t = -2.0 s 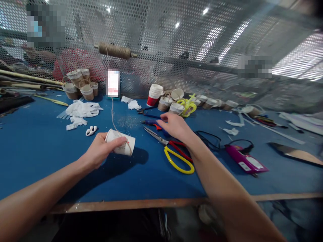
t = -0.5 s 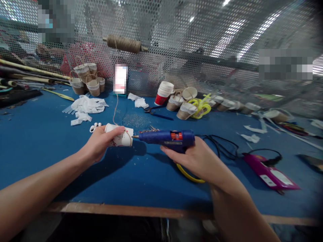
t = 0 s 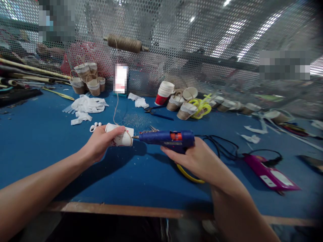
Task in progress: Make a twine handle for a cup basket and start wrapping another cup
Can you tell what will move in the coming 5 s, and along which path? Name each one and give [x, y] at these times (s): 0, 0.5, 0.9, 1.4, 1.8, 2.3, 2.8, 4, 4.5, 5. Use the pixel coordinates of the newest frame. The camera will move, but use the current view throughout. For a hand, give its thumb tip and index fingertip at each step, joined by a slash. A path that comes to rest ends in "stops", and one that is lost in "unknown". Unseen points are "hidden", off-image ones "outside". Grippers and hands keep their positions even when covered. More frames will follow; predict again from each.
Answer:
blue hot glue gun: [170, 139] [170, 139] [169, 140] [170, 140] [171, 140] [172, 139] [173, 137] [175, 133] stops
right hand: [162, 148]/[164, 149] [162, 147]/[165, 150] [162, 148]/[165, 151] [162, 147]/[167, 151] [162, 148]/[167, 151] [161, 148]/[166, 151] [162, 147]/[172, 154] [165, 145]/[170, 151] stops

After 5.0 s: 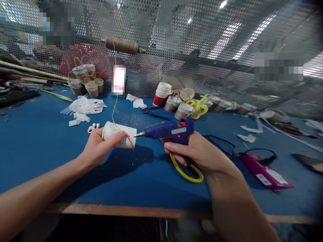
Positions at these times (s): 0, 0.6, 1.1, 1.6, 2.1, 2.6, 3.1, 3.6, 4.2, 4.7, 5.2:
white paper cup: [120, 135] [120, 136] [121, 136] [121, 137] [120, 136] [120, 137] [119, 136] [121, 137] [122, 140] [123, 141] [131, 152]
blue hot glue gun: [172, 132] [172, 129] [170, 133] [169, 128] [169, 131] [170, 130] [169, 132] [169, 129] [172, 121] [168, 123] [169, 123]
strand of jute twine: [113, 119] [113, 119] [113, 119] [114, 119] [114, 119] [114, 120] [113, 119] [114, 120] [115, 121] [116, 121] [131, 126]
left hand: [126, 133]/[127, 135] [126, 136]/[127, 138] [126, 137]/[128, 139] [127, 137]/[128, 139] [126, 130]/[125, 132] [126, 132]/[126, 134] [125, 129]/[125, 131] [127, 136]/[128, 138] [128, 142]/[129, 144] [129, 142]/[130, 145] [136, 160]/[135, 159]
right hand: [162, 145]/[167, 150] [163, 141]/[168, 147] [162, 144]/[166, 150] [161, 141]/[166, 148] [161, 142]/[165, 150] [159, 141]/[164, 148] [160, 145]/[163, 150] [159, 140]/[163, 145] [167, 123]/[173, 130] [168, 123]/[169, 125] [128, 141]/[127, 139]

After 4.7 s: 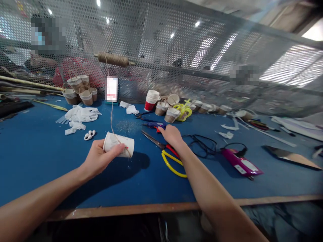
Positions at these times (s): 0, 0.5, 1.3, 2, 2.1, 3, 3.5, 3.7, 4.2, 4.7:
white paper cup: [119, 145] [126, 154] [124, 151] [125, 152] [125, 151] [124, 150] [125, 147] [126, 141] stops
strand of jute twine: [112, 127] [126, 130] [141, 125] [139, 126] [139, 126] [137, 127] [137, 125] [138, 124] stops
left hand: [124, 146]/[125, 149] [132, 162]/[131, 161] [130, 151]/[130, 148] [131, 154]/[132, 150] [131, 155]/[132, 150] [130, 155]/[130, 151] [128, 160]/[134, 153] [127, 149]/[129, 141] [127, 150]/[136, 142] [125, 151]/[126, 144]
right hand: [159, 126]/[160, 128] [123, 144]/[123, 143] [136, 140]/[136, 136] [136, 137]/[136, 135] [136, 137]/[136, 135] [134, 139]/[135, 136] [135, 138]/[137, 134] [135, 136]/[137, 131] [134, 136]/[136, 130] [136, 134]/[138, 127]

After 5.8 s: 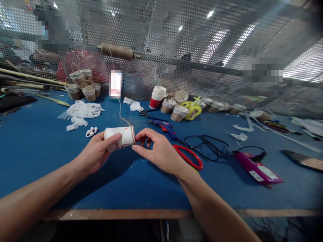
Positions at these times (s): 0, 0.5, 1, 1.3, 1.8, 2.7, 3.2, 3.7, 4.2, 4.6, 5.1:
white paper cup: [120, 136] [120, 135] [119, 138] [123, 135] [125, 148] [125, 142] [125, 138] [121, 134] stops
blue hot glue gun: [166, 126] [166, 126] [166, 126] [166, 126] [166, 126] [166, 112] [168, 127] [174, 138] stops
strand of jute twine: [125, 121] [125, 119] [123, 122] [121, 122] [125, 129] [121, 125] [122, 123] stops
left hand: [122, 133]/[125, 131] [122, 133]/[125, 132] [119, 128]/[122, 132] [123, 136]/[125, 135] [130, 143]/[131, 144] [127, 138]/[130, 139] [127, 146]/[128, 139] [124, 138]/[124, 135] stops
right hand: [133, 146]/[135, 142] [132, 146]/[137, 145] [133, 149]/[134, 152] [138, 138]/[139, 138] [131, 148]/[128, 140] [167, 125]/[166, 122] [157, 139]/[157, 140] [160, 147]/[164, 149] stops

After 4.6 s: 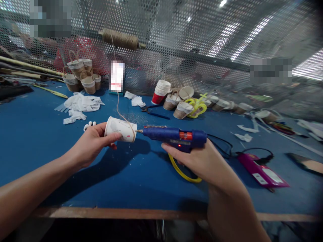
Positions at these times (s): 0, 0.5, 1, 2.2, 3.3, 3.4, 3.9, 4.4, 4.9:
blue hot glue gun: [178, 137] [179, 138] [179, 137] [181, 137] [184, 136] [184, 137] [185, 136] [184, 135] [182, 131]
right hand: [162, 146]/[165, 147] [162, 146]/[166, 147] [162, 145]/[165, 147] [162, 146]/[169, 151] [164, 144]/[174, 151] [164, 145]/[175, 153] [165, 144]/[175, 155] [165, 145]/[180, 157] [164, 143]/[172, 150]

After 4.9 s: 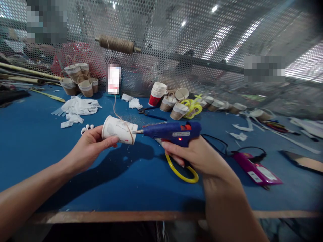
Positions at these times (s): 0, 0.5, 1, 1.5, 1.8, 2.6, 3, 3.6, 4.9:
blue hot glue gun: [175, 132] [175, 128] [176, 128] [174, 130] [173, 132] [175, 129] [173, 132] [174, 130] [161, 125]
right hand: [160, 145]/[168, 151] [162, 139]/[168, 147] [162, 138]/[168, 144] [160, 139]/[167, 146] [159, 141]/[166, 148] [160, 138]/[165, 144] [160, 142]/[166, 149] [160, 140]/[166, 147] [156, 123]/[157, 129]

